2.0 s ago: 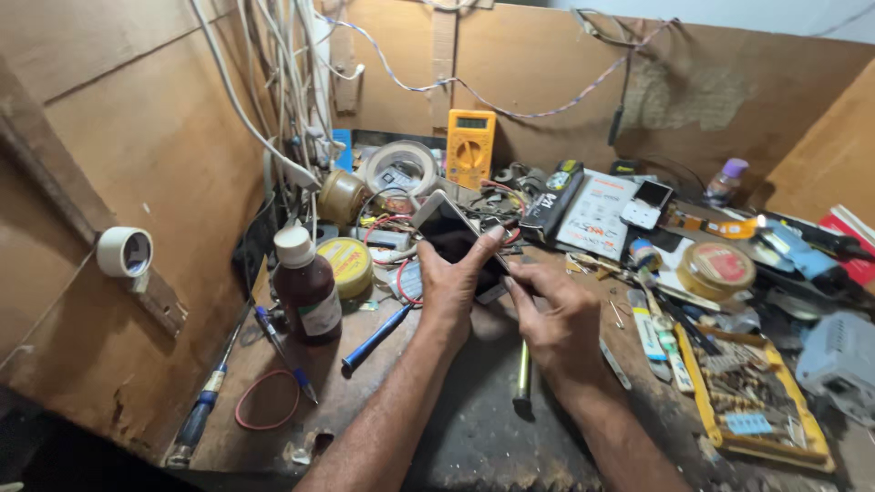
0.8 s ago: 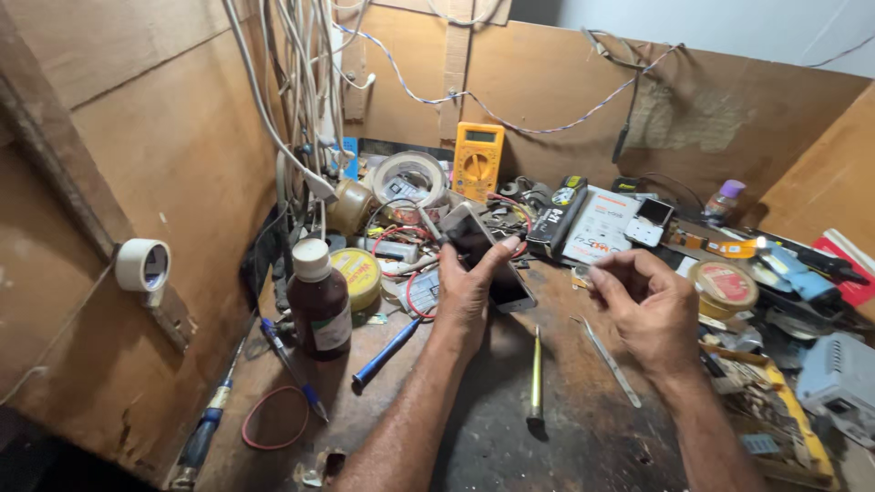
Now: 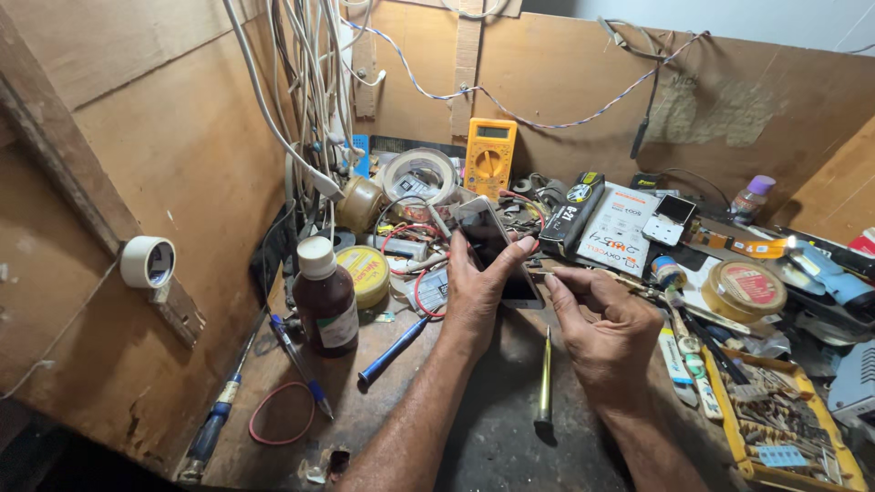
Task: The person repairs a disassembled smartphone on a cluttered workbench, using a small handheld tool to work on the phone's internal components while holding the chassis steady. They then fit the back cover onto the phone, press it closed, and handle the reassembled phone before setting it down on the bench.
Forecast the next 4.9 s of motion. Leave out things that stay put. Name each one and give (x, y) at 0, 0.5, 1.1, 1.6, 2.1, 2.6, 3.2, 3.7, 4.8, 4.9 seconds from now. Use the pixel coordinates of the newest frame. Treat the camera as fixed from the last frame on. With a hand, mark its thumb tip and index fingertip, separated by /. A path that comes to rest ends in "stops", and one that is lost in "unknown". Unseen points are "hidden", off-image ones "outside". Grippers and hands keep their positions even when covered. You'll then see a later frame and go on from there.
white smartphone: (496, 253) (496, 249) (488, 247) (484, 247) (486, 252) (494, 251) (497, 257) (504, 259) (523, 267) (530, 267)
left hand: (524, 245)/(499, 225) (530, 245)/(499, 225) (521, 240)/(488, 222) (516, 241)/(485, 227) (506, 239)/(486, 225) (489, 229)/(494, 231) (499, 237)/(499, 240) (493, 238)/(500, 232) (481, 236)/(502, 233) (493, 235)/(500, 235)
right hand: (553, 283)/(557, 267) (544, 288)/(549, 266) (540, 285)/(549, 260) (527, 297)/(528, 268) (526, 297)/(539, 258) (519, 300)/(533, 267) (524, 308)/(518, 266) (518, 302)/(535, 260) (545, 293)/(553, 267) (563, 284)/(578, 257)

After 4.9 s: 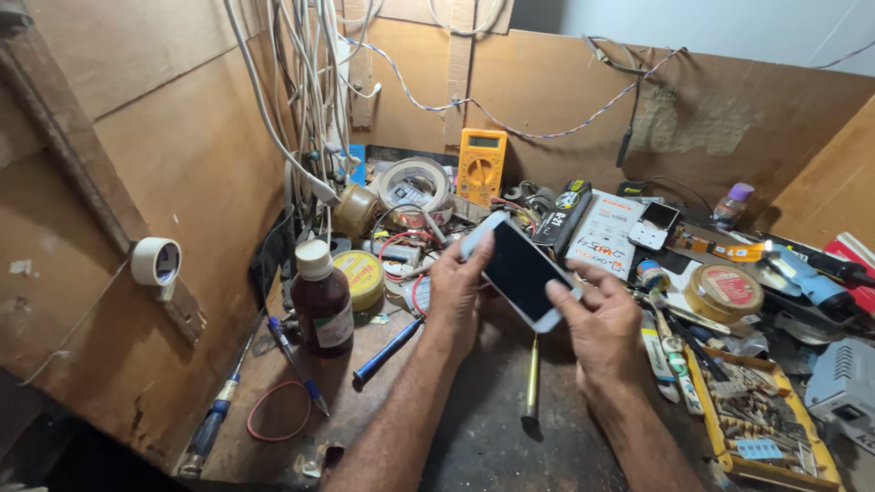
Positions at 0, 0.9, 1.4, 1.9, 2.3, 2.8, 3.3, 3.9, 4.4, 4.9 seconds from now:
white smartphone: (521, 272) (496, 263) (497, 264) (493, 260) (495, 259) (502, 270) (502, 267) (502, 265) (495, 285) (486, 275)
yellow-green screwdriver: (532, 379) (532, 379) (547, 349) (602, 326) (588, 324) (573, 322) (614, 365) stops
left hand: (485, 240)/(492, 241) (498, 267)/(509, 251) (497, 254)/(509, 260) (485, 251)/(501, 258) (490, 250)/(501, 253) (476, 234)/(506, 243) (480, 234)/(525, 253) (493, 243)/(508, 250) (455, 230)/(465, 231) (462, 225)/(466, 242)
right hand: (553, 288)/(568, 262) (530, 309)/(548, 301) (541, 356)/(548, 333) (566, 301)/(578, 291) (507, 292)/(525, 288) (528, 298)/(546, 273) (519, 290)/(532, 282) (524, 297)/(536, 285) (513, 305)/(522, 290) (499, 289)/(498, 264)

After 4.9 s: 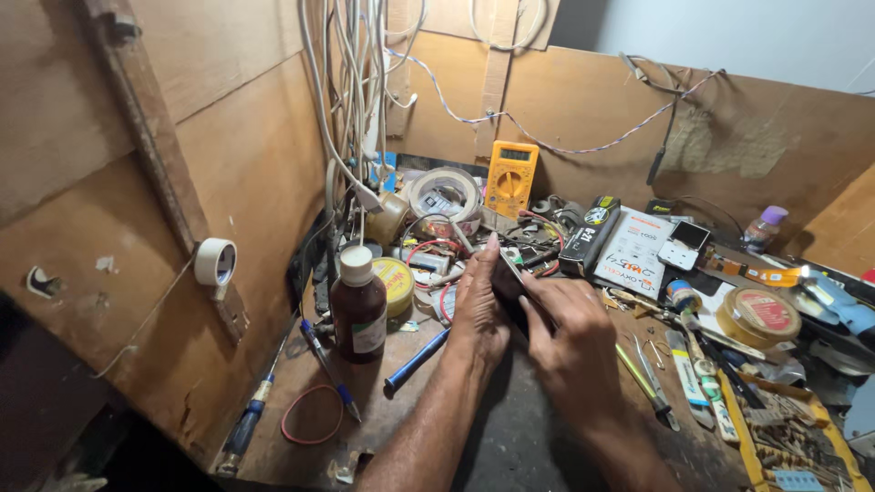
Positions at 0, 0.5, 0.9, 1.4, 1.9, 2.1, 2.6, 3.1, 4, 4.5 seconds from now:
white smartphone: (513, 287) (505, 276) (553, 296) (564, 298) (549, 319) (532, 308) (527, 310) (516, 301) (522, 300) (550, 322)
left hand: (489, 236)/(492, 253) (484, 247)/(492, 248) (522, 256)/(523, 260) (554, 300)/(547, 275) (542, 280)/(538, 260) (511, 264)/(505, 252) (490, 246)/(494, 249) (496, 249)/(501, 250) (503, 246)/(508, 256) (543, 292)/(533, 255)
right hand: (527, 302)/(526, 277) (508, 305)/(501, 253) (594, 315)/(594, 307) (606, 283)/(603, 270) (577, 291)/(576, 285) (546, 307)/(557, 287) (543, 326)/(550, 313) (537, 316)/(556, 326) (540, 307)/(542, 287) (569, 328)/(584, 333)

